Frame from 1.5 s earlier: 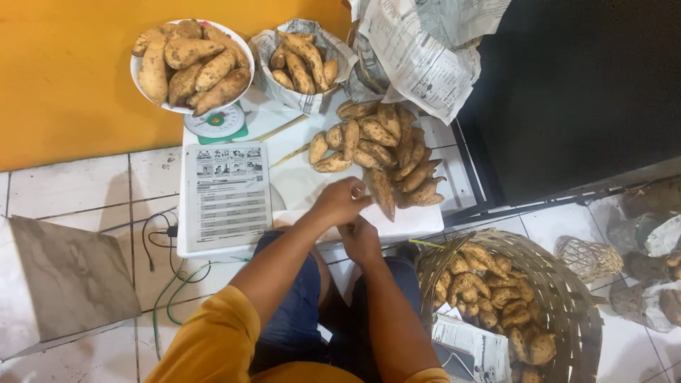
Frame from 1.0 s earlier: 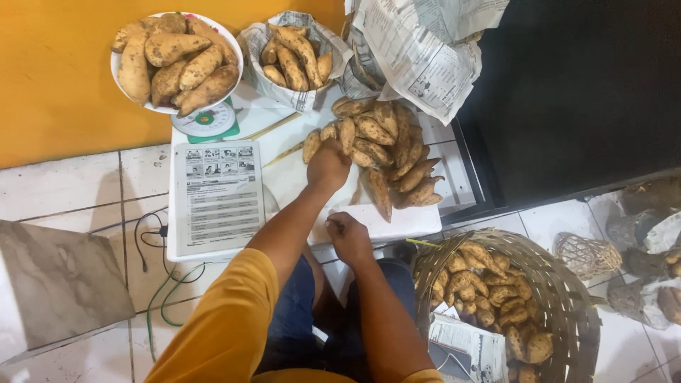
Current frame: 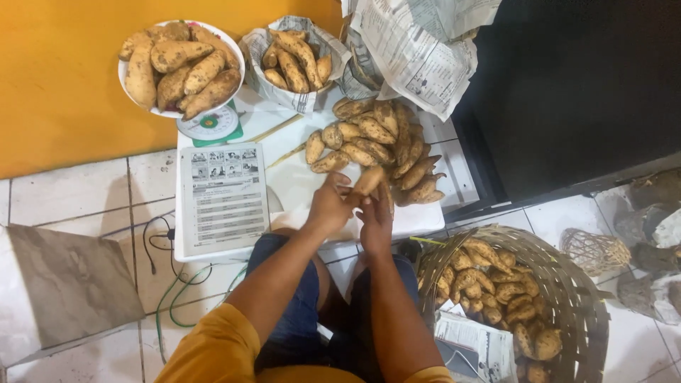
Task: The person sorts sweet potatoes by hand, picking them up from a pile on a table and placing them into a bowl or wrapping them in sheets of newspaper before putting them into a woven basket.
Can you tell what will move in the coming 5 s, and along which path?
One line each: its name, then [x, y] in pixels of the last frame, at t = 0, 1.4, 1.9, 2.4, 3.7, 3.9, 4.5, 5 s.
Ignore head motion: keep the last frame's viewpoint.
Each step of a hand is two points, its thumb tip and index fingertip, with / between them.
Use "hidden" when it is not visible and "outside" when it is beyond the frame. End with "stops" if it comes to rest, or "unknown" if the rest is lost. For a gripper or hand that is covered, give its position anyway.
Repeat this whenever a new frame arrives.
small slender sweet potato: [368, 181] [387, 172] [390, 181] stops
short curved sweet potato: [331, 162] [340, 167] [351, 173] [379, 197] [343, 191] [344, 194] [348, 183] [344, 187]
left hand: [356, 192]/[347, 180] [340, 178]/[328, 168] [349, 185]/[340, 180] [372, 213]/[369, 210] [339, 173]/[342, 182] [338, 173]/[341, 181] [338, 176]/[339, 172] [344, 177]/[335, 169]
right hand: [367, 197]/[382, 182] [393, 184]/[396, 171] [390, 194]/[388, 190] [380, 190]/[388, 185] [345, 198]/[354, 187] [354, 194]/[353, 182] [358, 195]/[346, 204] [361, 194]/[344, 210]

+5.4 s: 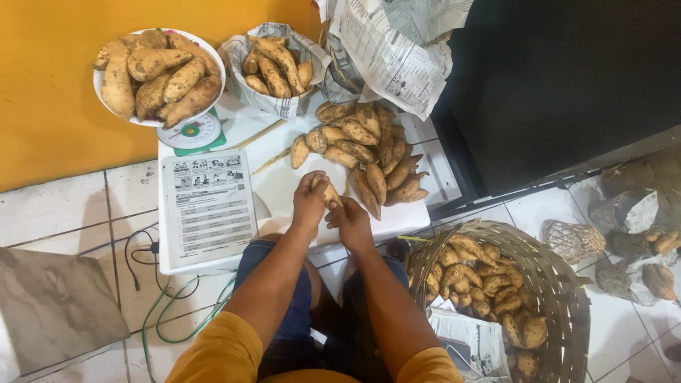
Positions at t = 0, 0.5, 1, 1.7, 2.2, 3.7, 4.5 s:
short curved sweet potato: [328, 193] [323, 196] [326, 186] [325, 193] [331, 191] [329, 189] [344, 198]
left hand: [329, 179]/[326, 173] [312, 172]/[313, 179] [339, 184]/[332, 184] [335, 183]/[322, 184] [330, 178]/[326, 177] [330, 175]/[331, 180] [344, 204]/[338, 195]
right hand: [333, 203]/[331, 201] [320, 209]/[332, 194] [334, 202]/[326, 220] [329, 210]/[337, 188] [329, 201]/[333, 193] [330, 203]/[327, 211] [337, 202]/[354, 188]

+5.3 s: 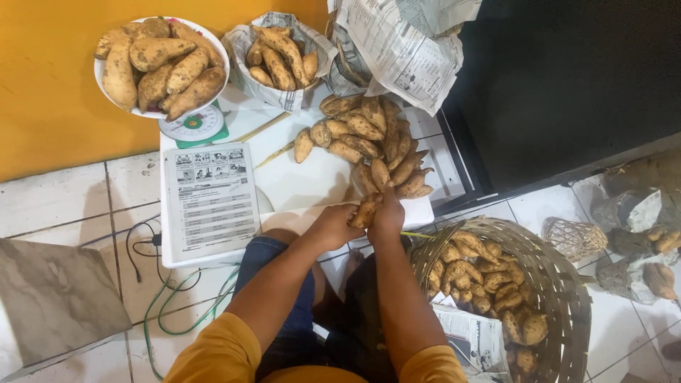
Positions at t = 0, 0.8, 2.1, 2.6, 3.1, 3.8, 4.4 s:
short curved sweet potato: [366, 211] [361, 203] [345, 180] [350, 178] [349, 182] [349, 182] [363, 173]
small dirt-speckled sweet potato: [320, 134] [320, 134] [320, 134] [320, 134] [323, 138] [328, 150] hidden
left hand: [366, 232]/[357, 213] [356, 216]/[349, 200] [354, 193]/[341, 181] [354, 184]/[342, 178] [336, 145]/[317, 126] [343, 162]/[337, 143] [373, 188]/[364, 165]
right hand: [393, 184]/[380, 196] [357, 198]/[373, 188] [372, 197]/[379, 186] [366, 204]/[369, 195] [342, 213]/[349, 206] [335, 216]/[338, 205] [335, 220]/[339, 225]

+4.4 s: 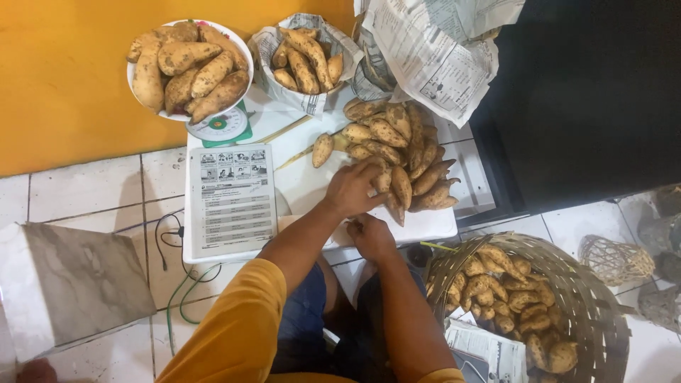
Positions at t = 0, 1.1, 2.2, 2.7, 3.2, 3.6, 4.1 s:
small pale oval sweet potato: [322, 150] [345, 170] [353, 205] [352, 207] [357, 204] [358, 206] [351, 199]
left hand: [390, 194]/[382, 170] [336, 170]/[337, 157] [349, 197]/[343, 199] [344, 188]/[348, 190] [353, 199]/[350, 183] [350, 195]/[344, 184] [356, 198]/[346, 184]
right hand: [350, 224]/[355, 228] [363, 204]/[370, 190] [356, 225]/[362, 197] [345, 220]/[357, 202] [374, 203]/[362, 209] [349, 214]/[365, 199] [365, 209]/[358, 210]

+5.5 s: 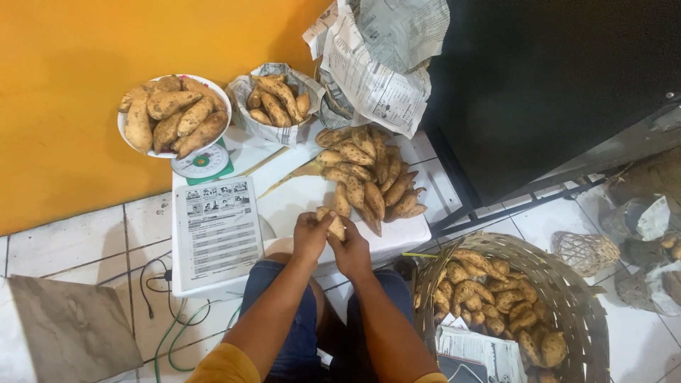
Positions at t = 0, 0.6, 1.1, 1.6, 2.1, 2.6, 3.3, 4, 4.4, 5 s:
small pale oval sweet potato: [332, 223] [332, 222] [335, 220] [341, 217] [347, 218] [343, 215] [333, 209] [342, 209] [336, 211] [341, 214]
left hand: [332, 214]/[319, 217] [328, 212]/[319, 202] [333, 215]/[326, 202] [339, 208]/[332, 201] [360, 204]/[338, 195] [342, 207]/[332, 192] [337, 207]/[326, 191] [351, 204]/[342, 195] [339, 198]/[334, 201] [341, 205]/[337, 202]
right hand: [330, 234]/[339, 220] [328, 235]/[341, 218] [333, 231]/[340, 219] [336, 224]/[341, 219] [339, 222]/[347, 216] [340, 220]/[341, 220] [330, 229]/[337, 220] [338, 229]/[349, 218] stops

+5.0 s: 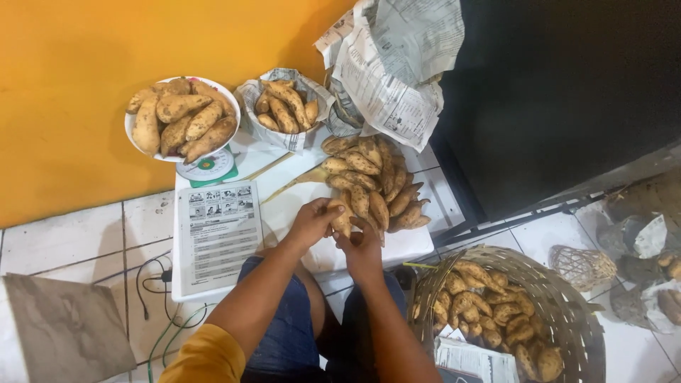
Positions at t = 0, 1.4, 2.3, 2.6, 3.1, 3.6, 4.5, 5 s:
small pale oval sweet potato: [340, 218] [339, 218] [341, 217] [337, 219] [340, 211] [343, 213] [153, 128] [167, 124]
left hand: [341, 210]/[337, 206] [343, 211]/[336, 209] [347, 213]/[346, 205] [347, 212]/[338, 209] [355, 223]/[339, 202] [351, 225]/[338, 206] [169, 146]/[135, 113] [180, 142]/[150, 113]
right hand: [335, 236]/[350, 222] [338, 235]/[349, 216] [344, 236]/[346, 222] [336, 240]/[347, 219] [342, 236]/[343, 234] [344, 242]/[342, 243] [327, 247]/[330, 246] [328, 247]/[330, 244]

